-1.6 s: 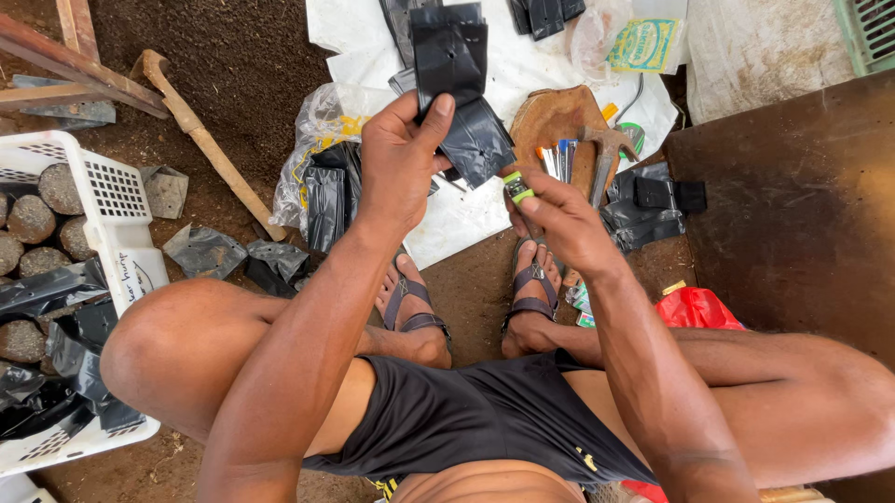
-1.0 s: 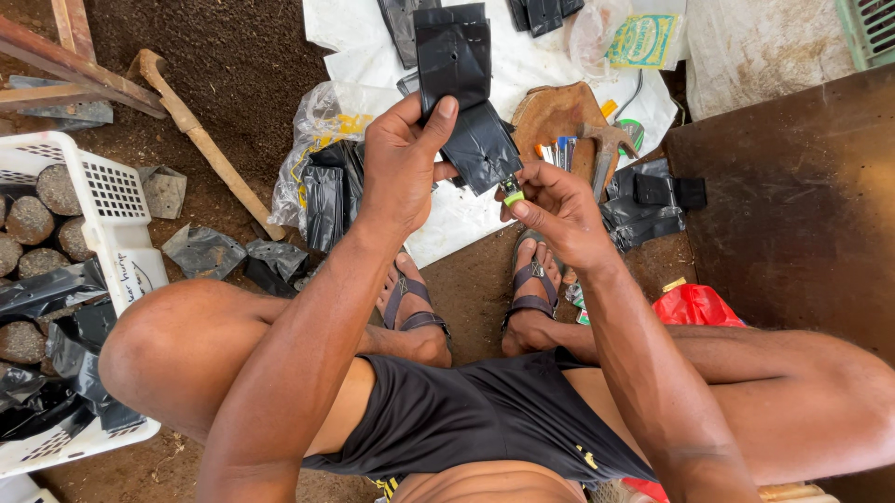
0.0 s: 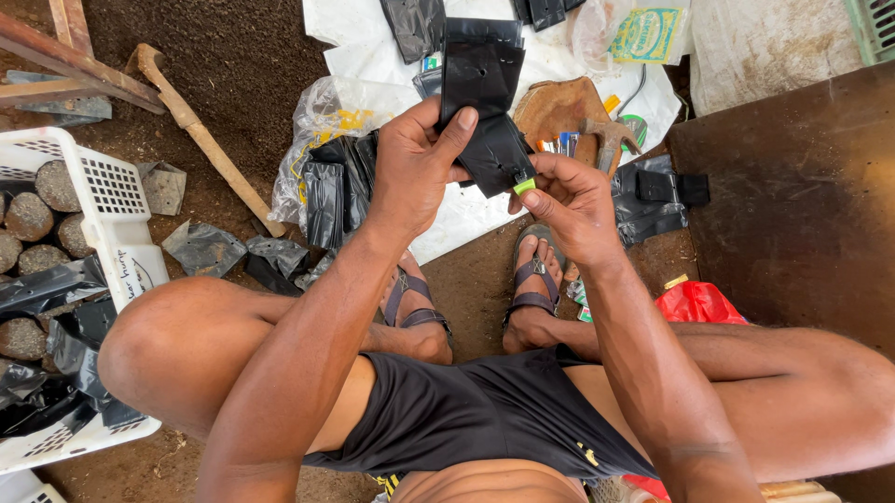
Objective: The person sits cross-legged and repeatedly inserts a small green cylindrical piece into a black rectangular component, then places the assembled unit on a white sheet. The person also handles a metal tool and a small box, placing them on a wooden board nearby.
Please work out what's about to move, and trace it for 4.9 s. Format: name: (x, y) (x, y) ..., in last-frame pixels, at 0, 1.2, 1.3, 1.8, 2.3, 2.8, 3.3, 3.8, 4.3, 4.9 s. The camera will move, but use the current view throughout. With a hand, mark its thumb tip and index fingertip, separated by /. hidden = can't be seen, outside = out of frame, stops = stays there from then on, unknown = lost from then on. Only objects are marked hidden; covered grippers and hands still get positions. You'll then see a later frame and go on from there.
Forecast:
stack of black plastic bags: (484, 109) (493, 135) (494, 136) (493, 137) (451, 97) (474, 106) (480, 111) (481, 112) (485, 119) (489, 134)
small green and metal stapler: (523, 182) (577, 173) (575, 172) (573, 166) (515, 188) (515, 181) (517, 183) (517, 183) (544, 176) (566, 172)
left hand: (468, 118)/(483, 112) (480, 147)/(494, 136) (482, 138)/(496, 138) (481, 134)/(491, 149) (432, 96)/(452, 91) (455, 106)/(473, 115) (462, 110)/(480, 111) (460, 114)/(479, 112) (467, 120)/(482, 118) (476, 132)/(493, 134)
right hand: (523, 198)/(517, 168) (523, 176)/(535, 158) (518, 172)/(534, 165) (529, 177)/(539, 155) (524, 191)/(497, 173) (517, 194)/(507, 166) (516, 200)/(511, 167) (516, 197)/(512, 166) (544, 194)/(527, 166) (509, 188)/(528, 180)

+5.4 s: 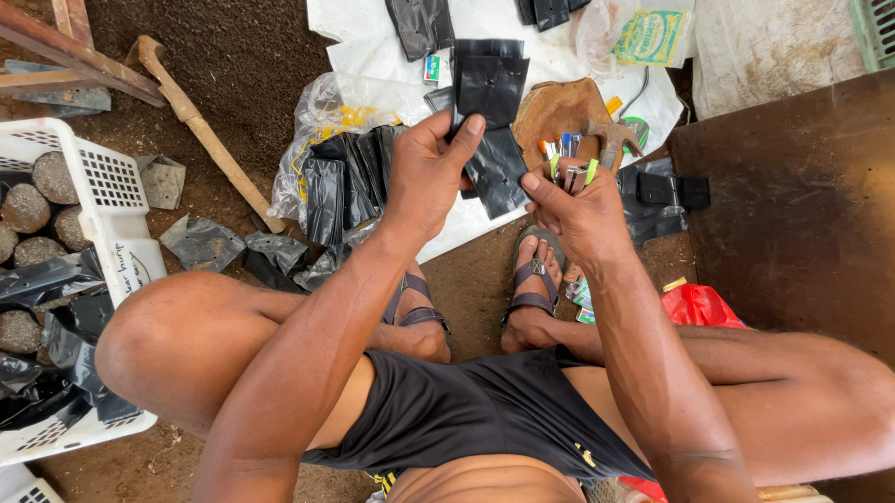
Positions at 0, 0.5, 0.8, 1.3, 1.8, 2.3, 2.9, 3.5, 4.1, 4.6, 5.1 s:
stack of black plastic bags: (491, 129) (456, 91) (471, 103) (482, 107) (484, 111) (495, 134) (492, 127) (458, 93) (481, 108) (488, 113) (504, 131)
small green and metal stapler: (572, 172) (508, 186) (516, 192) (521, 186) (556, 186) (582, 178) (582, 173) (511, 187) (522, 188) (521, 187) (599, 178)
left hand: (481, 120)/(492, 128) (439, 91)/(453, 93) (457, 100)/(473, 93) (468, 107)/(480, 103) (470, 111)/(484, 105) (484, 131)/(497, 134) (479, 119)/(493, 126) (445, 91)/(460, 88) (467, 104)/(482, 97) (477, 111)/(490, 108) (495, 170)/(503, 135)
right hand: (530, 181)/(533, 187) (512, 208)/(505, 181) (516, 208)/(507, 175) (520, 202)/(513, 174) (517, 204)/(518, 177) (525, 190)/(539, 174) (538, 175)/(542, 183) (521, 200)/(504, 179) (526, 197)/(511, 172) (522, 191)/(512, 179) (557, 172)/(555, 164)

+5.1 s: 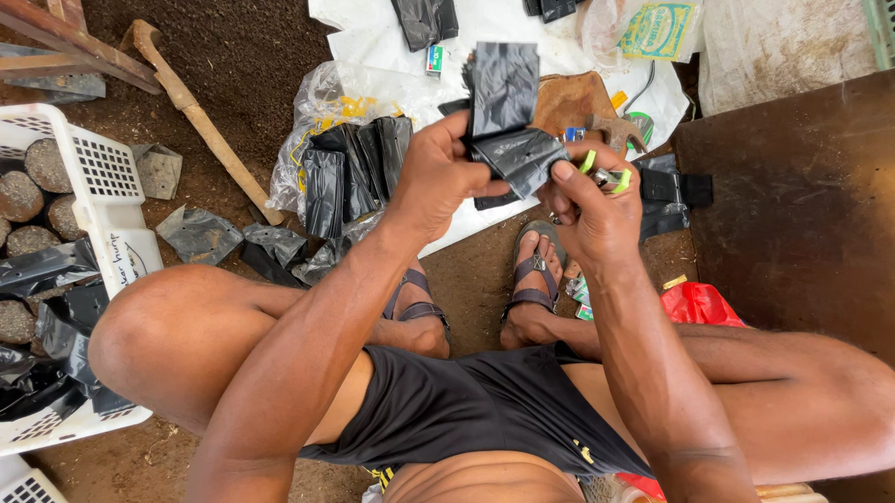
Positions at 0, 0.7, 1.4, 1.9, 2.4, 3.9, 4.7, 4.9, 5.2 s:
stack of black plastic bags: (508, 126) (502, 129) (466, 91) (495, 103) (501, 114) (497, 125) (476, 100) (485, 106) (485, 108)
small green and metal stapler: (604, 175) (577, 174) (516, 187) (526, 181) (529, 181) (583, 177) (569, 189) (582, 184) (568, 209)
left hand: (498, 165)/(507, 130) (487, 121)/(501, 134) (449, 90)/(468, 84) (478, 108)/(494, 106) (485, 115)/(501, 118) (484, 118)/(497, 130) (458, 95)/(476, 100) (471, 107)/(487, 104) (474, 111)/(486, 115)
right hand: (562, 168)/(559, 160) (538, 169)/(541, 181) (521, 199)/(507, 174) (524, 195)/(515, 166) (528, 190)/(523, 173) (536, 188)/(542, 179) (517, 208)/(526, 169) (527, 179)/(537, 179) (528, 179)/(541, 186)

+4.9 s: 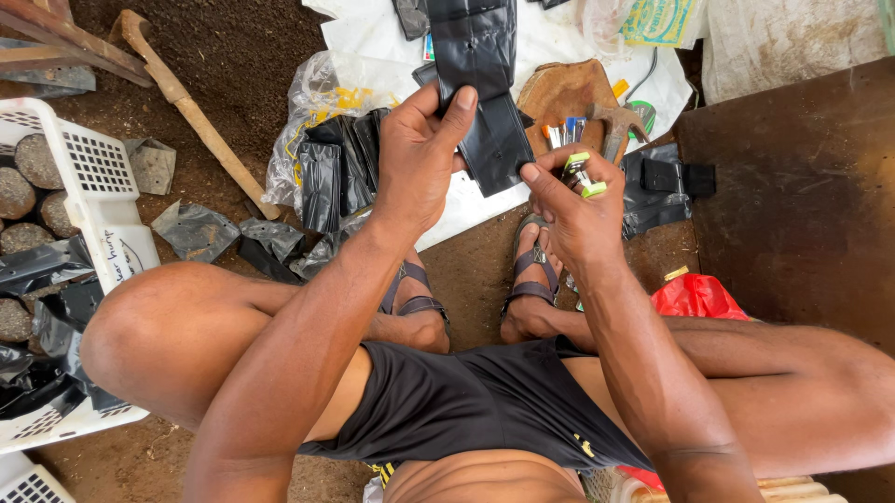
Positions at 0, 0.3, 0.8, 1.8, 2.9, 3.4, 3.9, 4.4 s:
stack of black plastic bags: (484, 95) (484, 98) (497, 112) (515, 119) (514, 118) (517, 118) (516, 123) (511, 153)
small green and metal stapler: (583, 176) (569, 201) (584, 177) (597, 169) (585, 178) (603, 170) (605, 172) (586, 176)
left hand: (469, 96)/(486, 93) (473, 101)/(485, 105) (486, 114)/(495, 107) (519, 197)/(515, 119) (514, 184)/(517, 125) (509, 183)/(520, 128) (501, 185)/(515, 132) (495, 141)/(508, 158)
right hand: (527, 171)/(538, 171) (528, 170)/(542, 178) (534, 175)/(549, 173) (562, 164)/(562, 160) (560, 161)/(549, 167) (582, 152)/(574, 157) (551, 172)/(566, 169) (543, 177)/(554, 177)

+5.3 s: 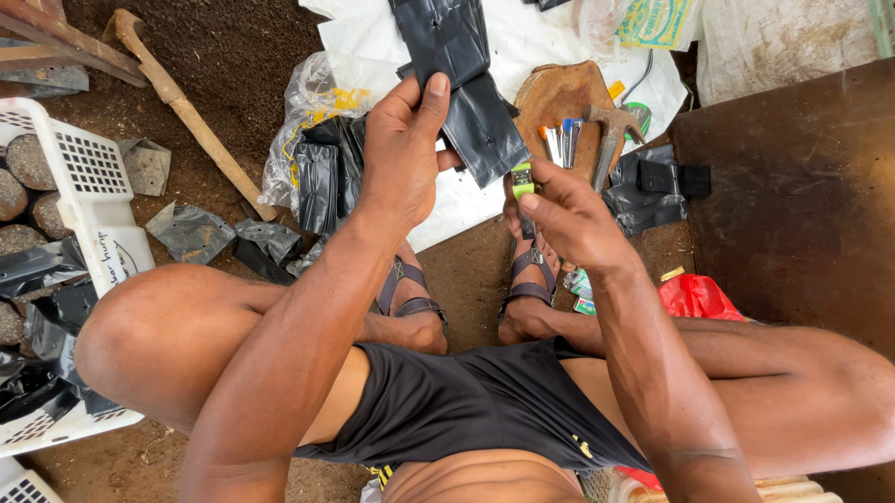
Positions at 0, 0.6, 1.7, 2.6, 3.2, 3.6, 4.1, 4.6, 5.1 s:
stack of black plastic bags: (464, 84) (483, 92) (488, 97) (502, 128) (496, 117) (462, 86) (481, 95) (487, 99) (489, 101)
small green and metal stapler: (523, 183) (528, 178) (529, 177) (600, 174) (590, 171) (530, 182) (525, 181) (526, 178) (552, 178)
left hand: (439, 82)/(466, 79) (461, 92)/(486, 77) (463, 99)/(486, 81) (495, 143)/(505, 132) (482, 118)/(500, 130) (443, 86)/(469, 86) (464, 98)/(486, 101) (473, 101)/(492, 102) (474, 108)/(495, 103)
right hand: (521, 200)/(501, 176) (530, 192)/(519, 160) (531, 192)/(524, 163) (559, 176)/(553, 150) (539, 167)/(544, 176) (539, 188)/(508, 175) (522, 194)/(514, 159) (523, 190)/(518, 160) (536, 195)/(532, 163)

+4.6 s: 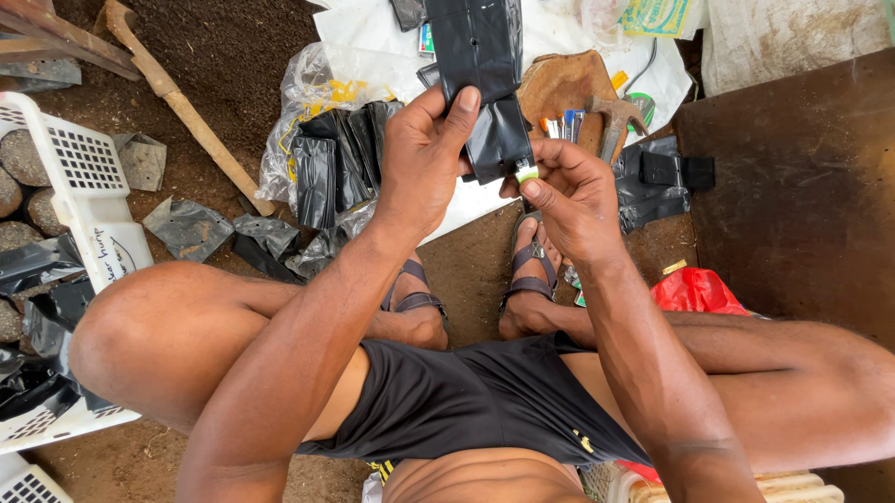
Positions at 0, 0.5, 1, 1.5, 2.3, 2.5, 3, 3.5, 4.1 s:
stack of black plastic bags: (485, 91) (488, 93) (496, 118) (486, 122) (485, 114) (459, 83) (458, 81) (467, 86) (477, 97)
small green and metal stapler: (526, 172) (552, 172) (590, 167) (579, 166) (578, 168) (536, 177) (510, 181) (514, 178) (566, 182)
left hand: (471, 93)/(491, 94) (472, 100)/(494, 95) (483, 120)/(502, 129) (456, 99)/(487, 112) (476, 104)/(490, 105) (443, 76)/(461, 78) (444, 73)/(459, 79) (455, 83)/(472, 85) (465, 98)/(482, 103)
right hand: (523, 185)/(517, 154) (536, 189)/(532, 157) (540, 171)/(547, 146) (529, 163)/(530, 169) (530, 171)/(533, 174) (550, 180)/(519, 163) (509, 198)/(499, 156) (515, 195)/(508, 160) (520, 175)/(523, 180)

